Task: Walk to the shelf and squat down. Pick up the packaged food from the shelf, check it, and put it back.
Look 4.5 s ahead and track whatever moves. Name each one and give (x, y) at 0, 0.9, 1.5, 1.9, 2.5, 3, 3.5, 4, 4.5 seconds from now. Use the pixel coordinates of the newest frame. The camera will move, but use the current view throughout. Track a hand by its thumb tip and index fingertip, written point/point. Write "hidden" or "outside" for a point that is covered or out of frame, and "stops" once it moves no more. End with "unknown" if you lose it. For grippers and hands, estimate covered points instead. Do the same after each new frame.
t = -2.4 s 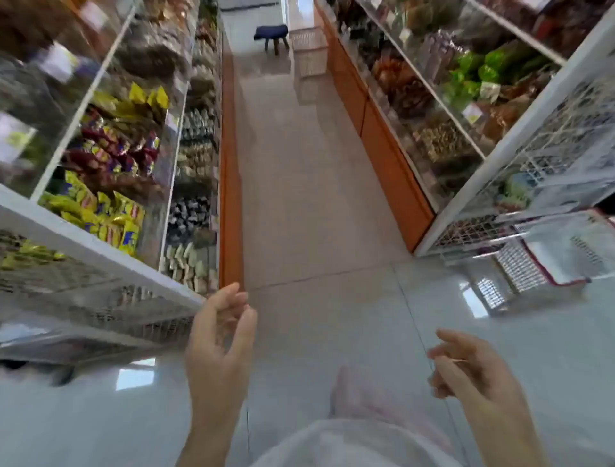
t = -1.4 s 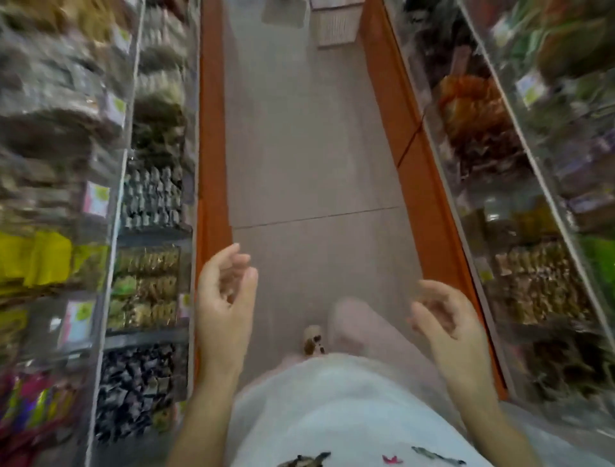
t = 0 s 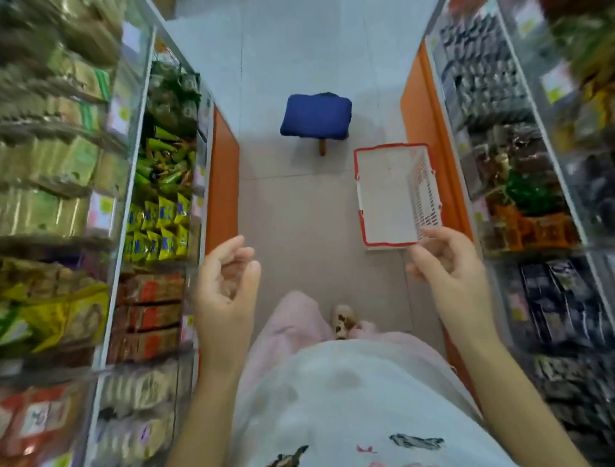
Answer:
small cartoon-printed snack packet: hidden hidden hidden (443, 25) (443, 25) (442, 12) (435, 18) stops
left hand: (249, 262)/(241, 236) outside outside (442, 15)/(450, 8) (440, 10)/(451, 3) (444, 10)/outside (432, 14)/(437, 21) (437, 6)/(439, 14) (435, 14)/(440, 13)
right hand: (414, 245)/(420, 225) outside outside/(450, 1) (449, 21)/(453, 18) (448, 19)/(452, 20) (456, 4)/(453, 7) (443, 22)/(443, 26) (438, 31)/(441, 30) (439, 25)/(441, 30)

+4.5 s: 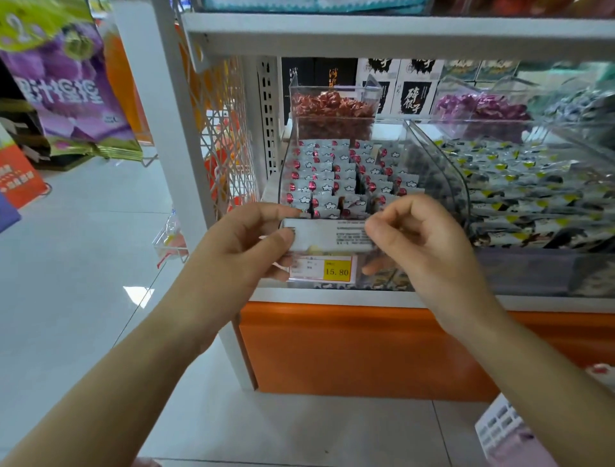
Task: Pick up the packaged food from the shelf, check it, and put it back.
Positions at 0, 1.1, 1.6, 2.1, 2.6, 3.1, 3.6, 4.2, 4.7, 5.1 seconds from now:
small cartoon-printed snack packet: (327, 236) (331, 251) (336, 252) (345, 185) (309, 219) (299, 232) stops
small cartoon-printed snack packet: hidden hidden hidden hidden hidden hidden (332, 177) (342, 207) (336, 209) (338, 224)
left hand: (288, 228)/(306, 212) (327, 248)/(333, 231) (313, 255)/(330, 214) (284, 201)/(290, 177) (275, 214)/(292, 185) (273, 203)/(292, 181) (276, 196)/(280, 160) (293, 198)/(305, 205) (282, 189)/(304, 204) (310, 213)/(323, 202)
right hand: (367, 223)/(369, 227) (352, 226)/(345, 237) (372, 225)/(357, 243) (368, 173)/(365, 168) (295, 214)/(308, 199) (287, 210)/(300, 208) (359, 146)/(358, 151) (396, 204)/(388, 208) (393, 206)/(386, 206) (374, 213)/(364, 197)

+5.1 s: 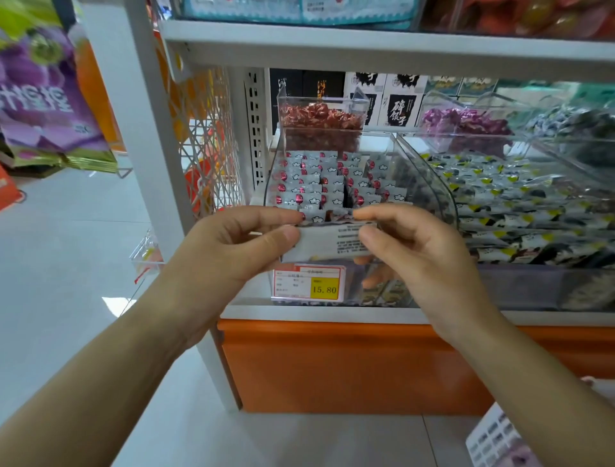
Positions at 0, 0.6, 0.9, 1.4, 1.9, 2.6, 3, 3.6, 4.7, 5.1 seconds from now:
small cartoon-printed snack packet: (325, 242) (330, 269) (327, 267) (330, 257) (321, 232) (315, 205) hidden hidden hidden hidden
small cartoon-printed snack packet: hidden hidden hidden hidden hidden hidden hidden (288, 196) (324, 225) (329, 227)
left hand: (294, 232)/(309, 219) (306, 251)/(313, 263) (307, 247)/(316, 257) (290, 236)/(313, 233) (275, 199)/(294, 208) (274, 242)/(269, 241) (272, 235)/(272, 225) (251, 220)/(262, 208) (265, 211)/(280, 234) (271, 208)/(283, 223)
right hand: (362, 231)/(352, 213) (353, 236)/(358, 252) (353, 235)/(355, 251) (365, 246)/(348, 264) (356, 228)/(350, 206) (312, 187)/(327, 182) (276, 217)/(272, 225) (282, 171)/(286, 172) (386, 228)/(377, 229) (389, 222)/(386, 213)

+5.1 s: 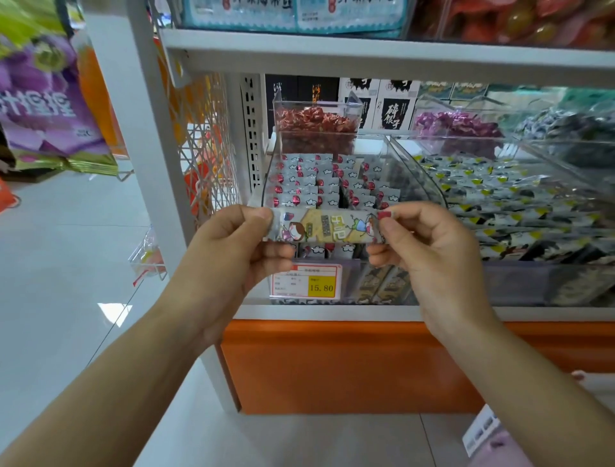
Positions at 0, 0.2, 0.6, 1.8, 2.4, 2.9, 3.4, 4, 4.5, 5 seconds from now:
small cartoon-printed snack packet: (325, 226) (325, 231) (338, 248) (335, 259) (322, 215) (306, 196) hidden hidden hidden hidden
small cartoon-printed snack packet: hidden hidden hidden hidden hidden hidden hidden (311, 169) (352, 231) (350, 230)
left hand: (269, 208)/(280, 222) (285, 219)/(292, 220) (309, 247)/(311, 204) (312, 251)/(323, 229) (293, 208)/(289, 183) (295, 242)/(286, 216) (274, 227)/(262, 186) (260, 198)/(252, 170) (300, 220)/(312, 217) (295, 218)/(310, 236)
right hand: (382, 221)/(380, 212) (371, 216)/(366, 223) (364, 222)/(356, 238) (367, 243)/(345, 259) (354, 218)/(349, 188) (291, 183)/(302, 169) (293, 175)/(277, 181) (340, 132)/(341, 135) (403, 221)/(399, 223) (407, 229)/(397, 236)

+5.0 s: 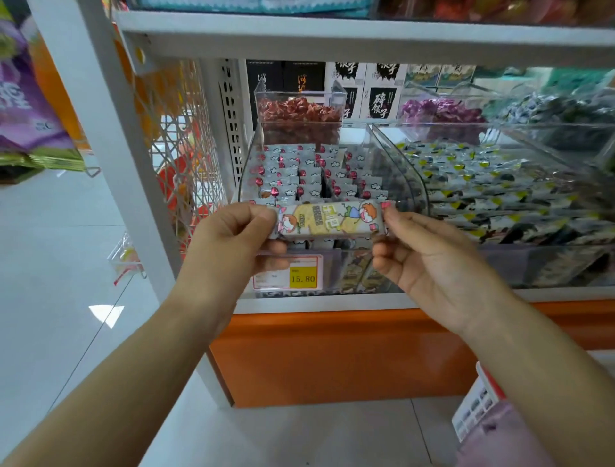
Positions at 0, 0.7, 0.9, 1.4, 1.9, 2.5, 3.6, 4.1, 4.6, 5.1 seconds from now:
small cartoon-printed snack packet: (327, 219) (326, 224) (323, 221) (324, 234) (340, 247) (326, 261) (310, 161) (268, 165) hidden hidden
left hand: (272, 209)/(287, 227) (264, 215)/(277, 219) (270, 211)/(279, 210) (294, 230)/(302, 210) (320, 247)/(322, 224) (312, 243)/(307, 253) (274, 191)/(241, 143) (291, 222)/(251, 149) (283, 224)/(238, 153) (266, 191)/(232, 133)
right hand: (384, 216)/(374, 223) (376, 209)/(384, 229) (379, 206)/(378, 222) (358, 220)/(351, 218) (360, 218)/(360, 240) (349, 228)/(349, 248) (328, 150)/(341, 142) (245, 179)/(257, 160) (267, 162)/(262, 168) (319, 108)/(319, 111)

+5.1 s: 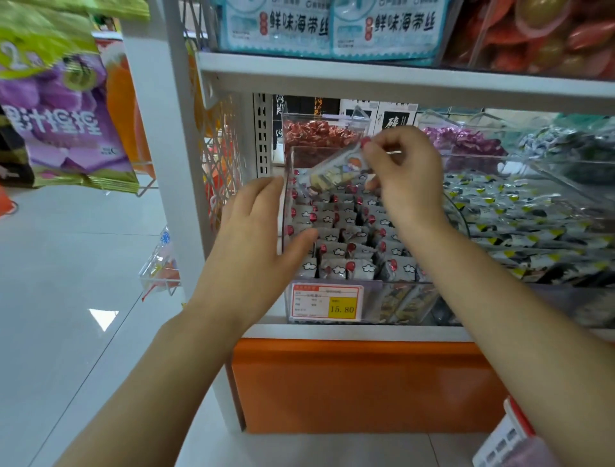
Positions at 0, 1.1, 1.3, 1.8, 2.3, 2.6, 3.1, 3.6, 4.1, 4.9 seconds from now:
small cartoon-printed snack packet: (333, 171) (379, 245) (378, 252) (377, 251) (393, 274) (380, 292) (374, 290) (383, 288) (371, 246) (406, 209)
left hand: (317, 222)/(284, 164) (328, 231)/(337, 261) (324, 241)/(334, 267) (344, 255)/(338, 239) (370, 282)/(379, 240) (368, 267)/(359, 281) (363, 264)/(359, 277) (361, 283)/(375, 263) (340, 234)/(333, 212) (352, 213)/(320, 187)
right hand: (368, 143)/(368, 147) (429, 236)/(446, 248) (432, 236)/(444, 247) (430, 242)/(419, 245) (413, 243)/(407, 258) (397, 256)/(388, 269) (394, 256)/(386, 265) (414, 267)/(398, 283) (397, 244)/(394, 218) (411, 201)/(426, 185)

